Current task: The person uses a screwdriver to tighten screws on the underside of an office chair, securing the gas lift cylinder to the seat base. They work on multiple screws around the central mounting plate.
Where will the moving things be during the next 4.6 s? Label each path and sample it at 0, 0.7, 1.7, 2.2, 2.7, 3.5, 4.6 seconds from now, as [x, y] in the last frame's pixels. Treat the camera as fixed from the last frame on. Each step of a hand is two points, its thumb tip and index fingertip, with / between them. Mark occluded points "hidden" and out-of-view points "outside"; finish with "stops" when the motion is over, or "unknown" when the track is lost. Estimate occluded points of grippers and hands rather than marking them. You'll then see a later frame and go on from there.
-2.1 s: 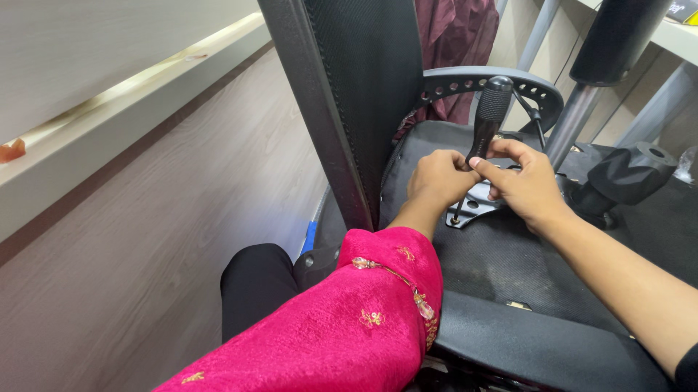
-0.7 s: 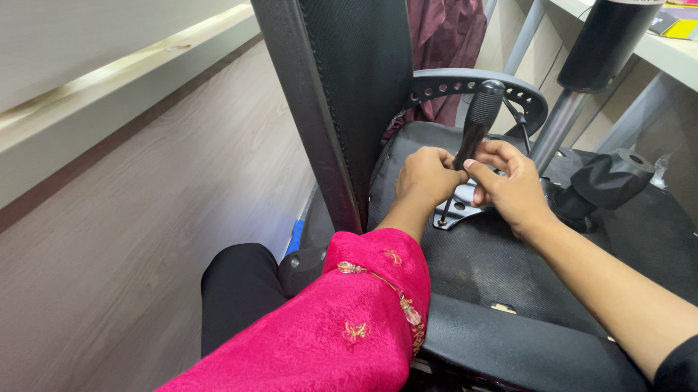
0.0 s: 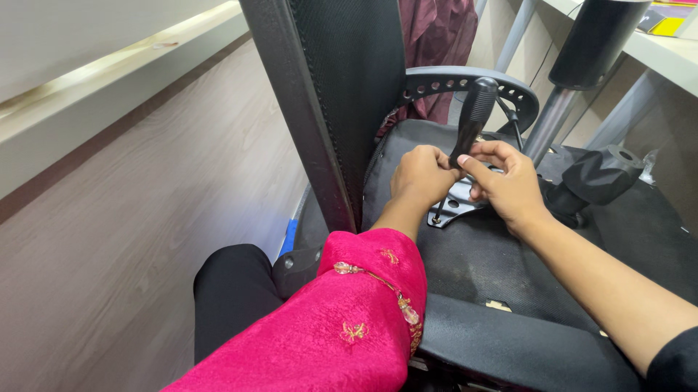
right hand: [464, 162]/[467, 153] [459, 165]/[465, 154] [462, 167]/[459, 153] [456, 166]/[467, 153] [458, 167]/[450, 153] [457, 165]/[457, 156] [460, 161]/[463, 154]

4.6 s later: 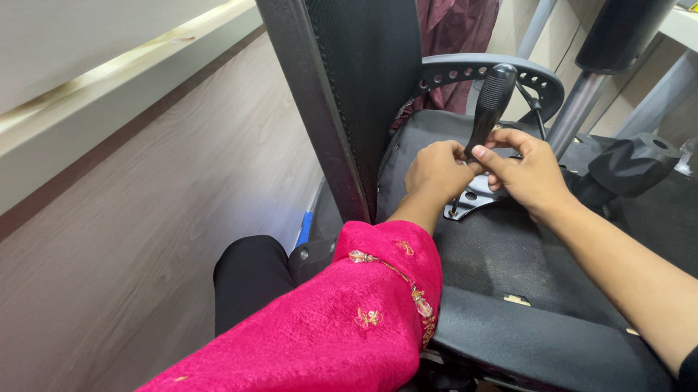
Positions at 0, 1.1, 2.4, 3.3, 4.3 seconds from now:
left hand: [484, 167]/[464, 158] [485, 166]/[471, 155] [480, 158]/[465, 149] [477, 161]/[476, 157] [485, 156]/[475, 142]
right hand: [478, 152]/[481, 145] [469, 153]/[493, 150] [472, 147]/[482, 135] [473, 152]/[487, 144] [485, 144]/[481, 128]

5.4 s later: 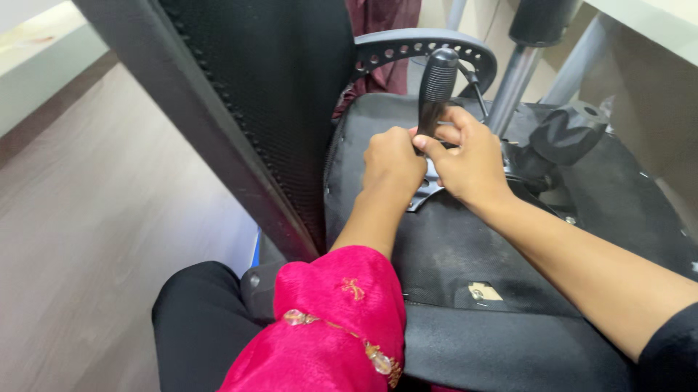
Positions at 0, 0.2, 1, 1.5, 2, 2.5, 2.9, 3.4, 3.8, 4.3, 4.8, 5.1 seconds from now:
black-handled screwdriver: [433, 98] [432, 101] [427, 101] [427, 103] [425, 103] [426, 105] [423, 109] [418, 131] [433, 92] [415, 108] [427, 104] [426, 100]
left hand: [417, 152]/[416, 135] [416, 153]/[410, 145] [423, 166]/[414, 162] [424, 171]/[413, 156] [424, 173]/[409, 166] [423, 174]/[412, 162] [416, 170]/[409, 165] [423, 175]/[415, 171] [421, 181]/[418, 169] [419, 175]/[412, 173] [425, 175]/[418, 170] [426, 172]/[421, 170]
right hand: [419, 141]/[427, 115] [414, 143]/[432, 123] [415, 143]/[410, 131] [409, 143]/[430, 127] [414, 143]/[407, 132] [406, 146]/[421, 129] [399, 143]/[430, 118] [390, 85]/[413, 109] [405, 76]/[406, 105] [412, 43]/[412, 100] [426, 42]/[426, 96] [424, 44]/[427, 97]

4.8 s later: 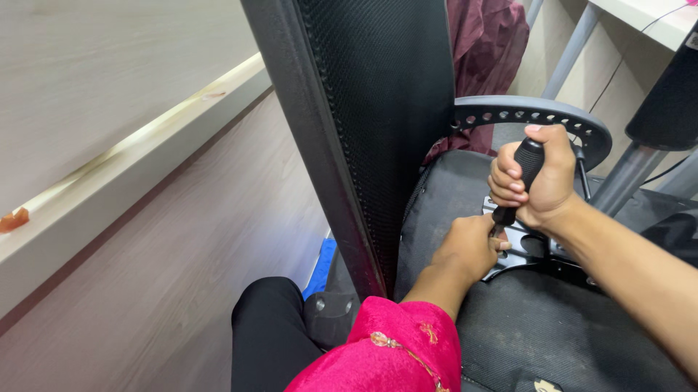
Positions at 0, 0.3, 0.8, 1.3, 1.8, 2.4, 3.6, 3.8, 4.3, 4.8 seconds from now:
black-handled screwdriver: [521, 177] [520, 173] [537, 173] [525, 177] [573, 188] outside [545, 186] [546, 184] [545, 186] [537, 180]
left hand: [507, 243]/[499, 236] [508, 240]/[502, 237] [513, 243]/[506, 235] [519, 228]/[499, 216] [531, 243]/[525, 217] [588, 369]/[545, 378] [531, 235]/[518, 214] [531, 237]/[519, 213] [528, 238]/[516, 215] [506, 228]/[506, 213]
right hand: [533, 125]/[523, 173] [529, 126]/[523, 173] [568, 126]/[537, 166] [542, 129]/[523, 174] [622, 140]/[577, 177] outside/[687, 302] [534, 163]/[547, 153] [532, 163]/[544, 152] [530, 166]/[543, 154] [511, 200]/[520, 180]

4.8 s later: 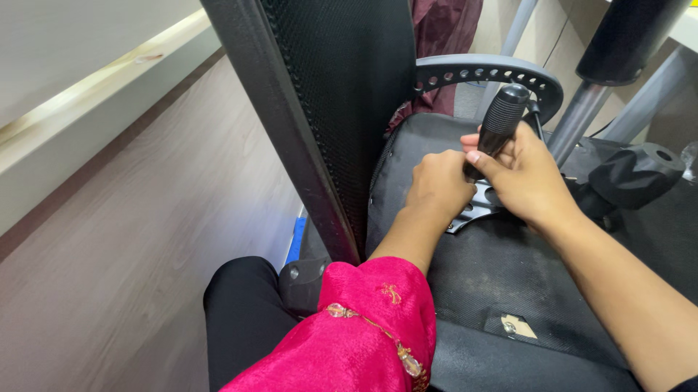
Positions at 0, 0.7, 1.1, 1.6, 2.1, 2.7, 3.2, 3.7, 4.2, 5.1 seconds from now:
black-handled screwdriver: [495, 133] [491, 131] [485, 129] [484, 129] [495, 130] [476, 136] [476, 136] [480, 139] [485, 135] [485, 131]
left hand: [469, 184]/[468, 170] [463, 205]/[456, 184] [461, 200]/[455, 185] [462, 204]/[455, 185] [463, 196]/[464, 183] [461, 203]/[455, 188] [461, 203]/[450, 192] [462, 204]/[454, 193] [462, 210]/[460, 198] [469, 215]/[457, 196]
right hand: [471, 155]/[479, 134] [470, 168]/[469, 154] [469, 173]/[468, 154] [466, 172]/[468, 156] [465, 168]/[490, 155] [464, 172]/[452, 158] [458, 172]/[466, 158] [456, 172]/[477, 156] [454, 163]/[484, 154] [474, 169]/[474, 152]

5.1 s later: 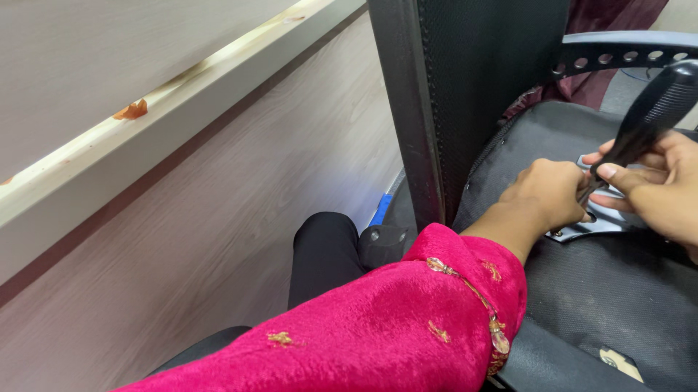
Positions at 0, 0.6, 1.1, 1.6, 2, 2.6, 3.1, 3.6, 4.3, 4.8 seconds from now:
black-handled screwdriver: [640, 128] [623, 120] [622, 125] [619, 122] [619, 118] [616, 116] [622, 112] [644, 112] [638, 118] [636, 122]
left hand: [589, 224]/[578, 200] [578, 216]/[574, 196] [575, 207]/[577, 194] [573, 210]/[574, 199] [575, 216]/[568, 199] [573, 202]/[565, 182] [578, 205]/[569, 185] [600, 190]/[581, 183] [594, 197]/[577, 187] [589, 200]/[576, 188]
right hand: [610, 172]/[616, 153] [611, 147]/[623, 134] [593, 167]/[596, 147] [583, 167]/[598, 143] [590, 165]/[587, 147] [578, 162]/[590, 141] [583, 157]/[604, 138] [615, 138]/[615, 130] [609, 148]/[613, 134] [594, 155]/[601, 144]

